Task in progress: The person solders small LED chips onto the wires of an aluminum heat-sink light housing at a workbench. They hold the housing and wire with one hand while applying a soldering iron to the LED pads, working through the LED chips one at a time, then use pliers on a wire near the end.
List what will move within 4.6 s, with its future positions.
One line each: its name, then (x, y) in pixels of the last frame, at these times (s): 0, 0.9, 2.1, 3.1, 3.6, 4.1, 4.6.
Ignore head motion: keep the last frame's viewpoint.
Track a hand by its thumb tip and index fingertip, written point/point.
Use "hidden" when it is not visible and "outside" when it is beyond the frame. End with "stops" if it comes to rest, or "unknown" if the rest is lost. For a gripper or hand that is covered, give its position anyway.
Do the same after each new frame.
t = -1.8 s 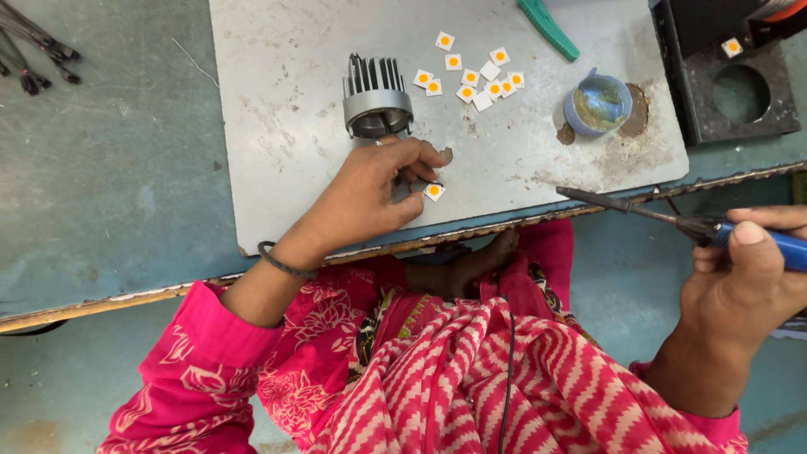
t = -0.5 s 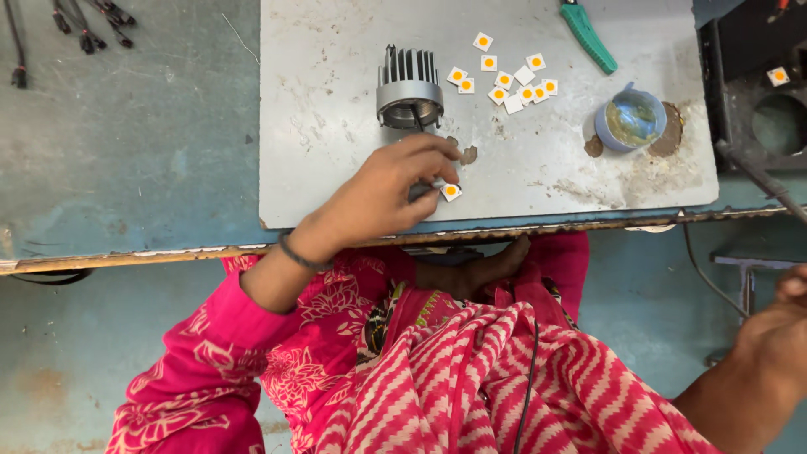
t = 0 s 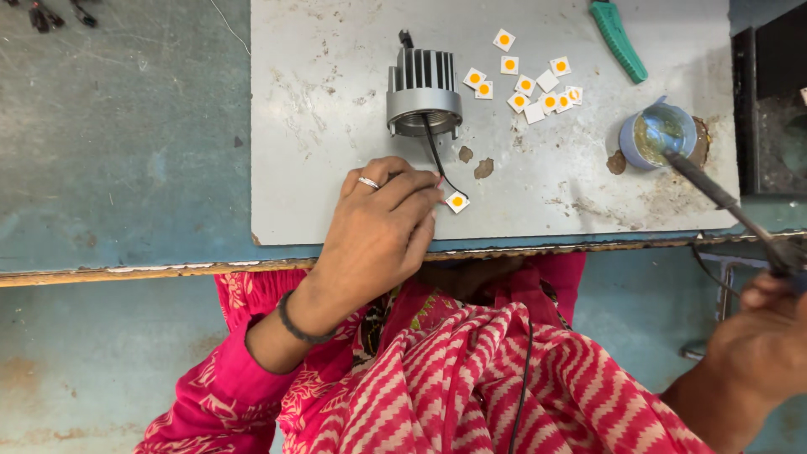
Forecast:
blue soldering iron: (784, 261) (497, 184) (545, 163) (585, 215) (580, 211) (570, 210) (584, 205)
finned aluminum heat-sink housing with wire: (422, 95) (420, 102) (406, 84) stops
white square LED chip with yellow dot: (458, 201) (448, 211) (438, 197) stops
left hand: (432, 216)/(440, 192) (419, 211)/(428, 200) (394, 201)/(398, 189) (403, 194)/(401, 184) (404, 197)/(400, 187) stops
right hand: outside/(779, 292) (455, 221)/(483, 192) (523, 209)/(550, 163) (612, 201)/(604, 201) (598, 193)/(592, 196) (593, 191)/(589, 189) (613, 190)/(605, 188)

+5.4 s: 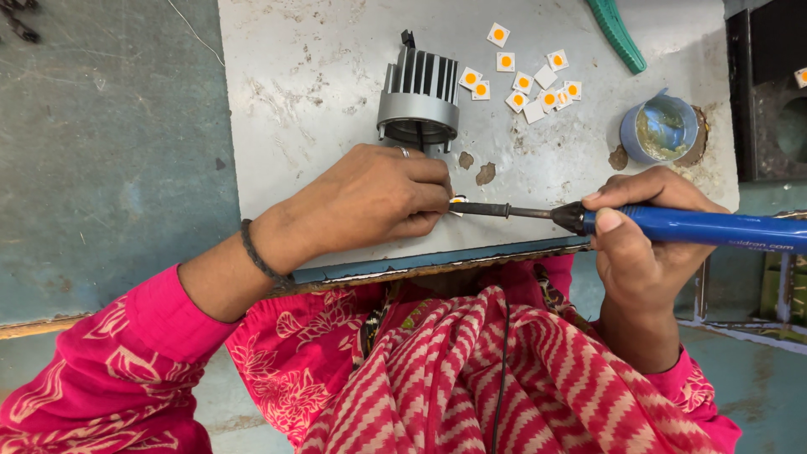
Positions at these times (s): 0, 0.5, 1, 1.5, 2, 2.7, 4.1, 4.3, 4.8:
blue soldering iron: (590, 221) (613, 223) (736, 237) (683, 248) (622, 223) (589, 219) (563, 238) (559, 243) (564, 278)
finned aluminum heat-sink housing with wire: (419, 100) (419, 100) (419, 100) (419, 100) (402, 88) (424, 90) (419, 114) stops
white square LED chip with yellow dot: (456, 204) (456, 204) (456, 204) (456, 204) (427, 208) (430, 207) (430, 218) stops
left hand: (431, 221)/(433, 208) (432, 219)/(432, 206) (448, 216)/(435, 198) (454, 287)/(461, 270) (418, 201)/(433, 177) (399, 201)/(412, 178) (412, 230)/(420, 207) (413, 231)/(421, 208) (411, 252)/(419, 231)
right hand: (609, 210)/(604, 203) (637, 212)/(632, 204) (783, 250)/(751, 249) (727, 250)/(705, 250) (651, 212)/(651, 223) (621, 212)/(624, 210) (581, 225)/(572, 226) (577, 231)/(569, 231) (584, 268)/(576, 264)

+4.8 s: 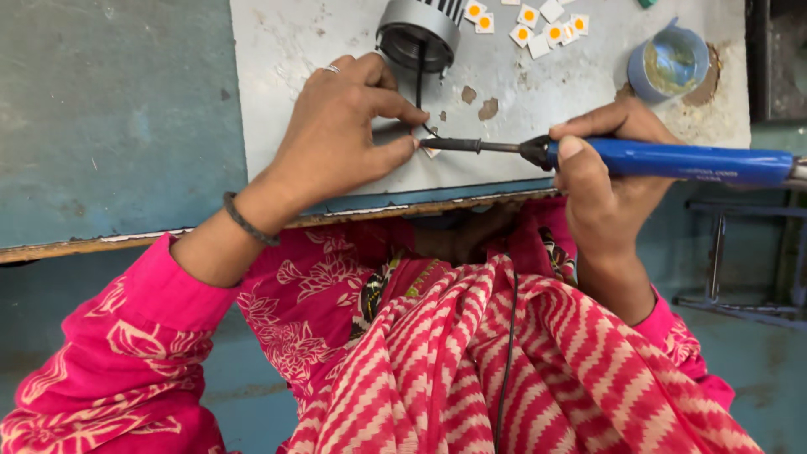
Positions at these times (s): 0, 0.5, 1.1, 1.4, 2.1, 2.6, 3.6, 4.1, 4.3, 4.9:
blue soldering iron: (556, 154) (636, 230) (642, 230) (639, 211) (565, 155) (577, 165) (487, 118) (480, 108) (484, 101) (494, 99)
finned aluminum heat-sink housing with wire: (420, 28) (420, 28) (420, 28) (420, 28) (420, 28) (420, 28) (419, 47) (430, 52) (435, 47) (441, 38)
white square LED chip with yellow dot: (431, 146) (431, 146) (431, 146) (431, 146) (431, 146) (431, 146) (434, 150) (442, 162) stops
left hand: (409, 144)/(417, 122) (410, 176)/(422, 152) (402, 175)/(411, 152) (413, 164)/(420, 143) (422, 141)/(429, 120) (418, 150)/(425, 132) (414, 169)/(424, 154) (417, 168)/(424, 154) (414, 164)/(417, 153) (415, 150)/(422, 137)
right hand: (575, 136)/(569, 142) (678, 225)/(658, 219) (685, 234)/(671, 216) (680, 211)/(663, 198) (583, 143)/(576, 144) (601, 161)/(596, 150) (456, 173)/(474, 122) (447, 171)/(463, 123) (442, 163)/(466, 114) (442, 155)/(477, 110)

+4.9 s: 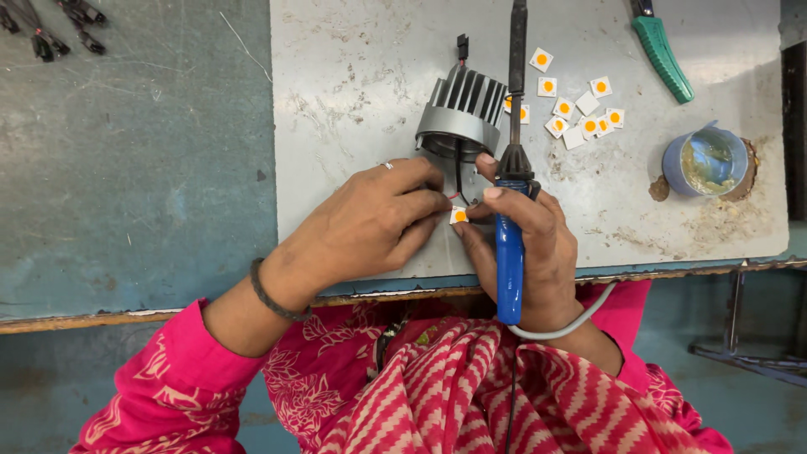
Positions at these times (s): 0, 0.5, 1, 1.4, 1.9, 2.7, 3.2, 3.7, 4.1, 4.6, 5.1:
blue soldering iron: (513, 180) (519, 179) (519, 177) (519, 178) (518, 181) (680, 268) outside outside hidden hidden hidden
finned aluminum heat-sink housing with wire: (463, 116) (466, 115) (466, 115) (470, 112) (468, 150) stops
white square LED chip with yellow dot: (459, 216) (459, 215) (458, 214) (458, 214) (459, 217) (457, 250) stops
left hand: (434, 221)/(441, 208) (439, 211)/(442, 200) (436, 211)/(443, 196) (438, 211)/(440, 200) (440, 209)/(437, 201) (423, 213)/(426, 204) (387, 257)/(411, 237) (393, 245)/(410, 232) (380, 234)/(393, 204) (399, 221)/(409, 203) (423, 204)/(436, 189)
right hand: (459, 223)/(497, 196) (459, 224)/(502, 193) (458, 224)/(501, 191) (455, 224)/(501, 189) (460, 227)/(502, 194) (642, 293)/(687, 272) outside outside outside outside unknown

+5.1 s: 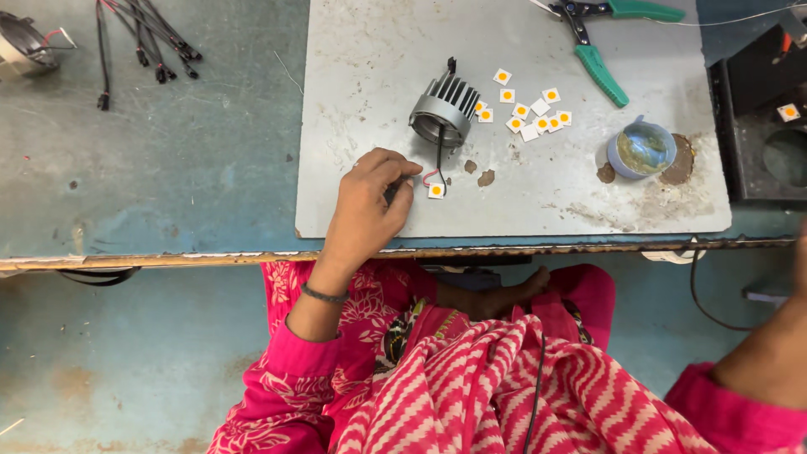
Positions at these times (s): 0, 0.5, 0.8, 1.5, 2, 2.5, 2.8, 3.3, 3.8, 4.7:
white square LED chip with yellow dot: (436, 190) (436, 190) (436, 190) (436, 190) (436, 190) (440, 214) stops
left hand: (404, 184)/(416, 170) (409, 184)/(417, 172) (412, 193)/(417, 179) (420, 223)/(425, 215) (414, 220)/(420, 202) (420, 208)/(434, 197) (423, 206)/(431, 192) (427, 210)/(422, 182) (425, 214)/(423, 186) (418, 222)/(419, 202)

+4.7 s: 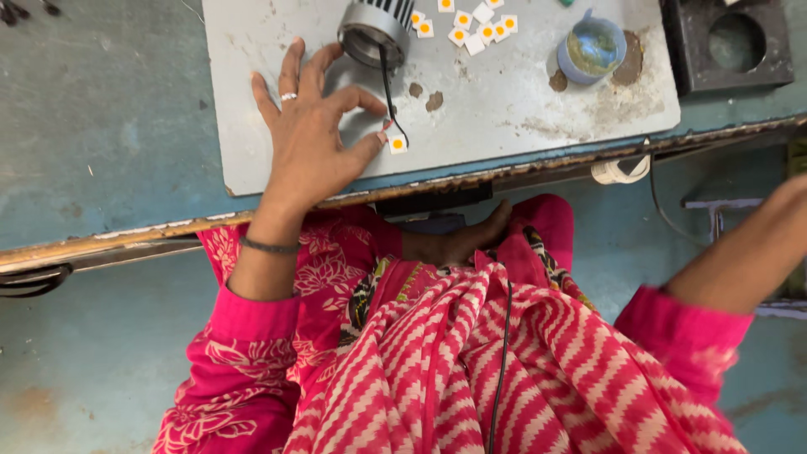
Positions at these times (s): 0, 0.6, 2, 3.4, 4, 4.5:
blue soldering iron: hidden (561, 142) (496, 129) (445, 68) (427, 64) (515, 118)
left hand: (379, 142)/(378, 119) (390, 128)/(388, 110) (384, 115)/(386, 99) (367, 119)/(378, 112) (361, 130)/(368, 119) (363, 133)/(369, 120)
right hand: (801, 83)/(792, 90) (593, 123)/(580, 135) (497, 112)/(508, 117) (414, 129)/(433, 90) (405, 122)/(419, 77) (545, 95)/(538, 109)

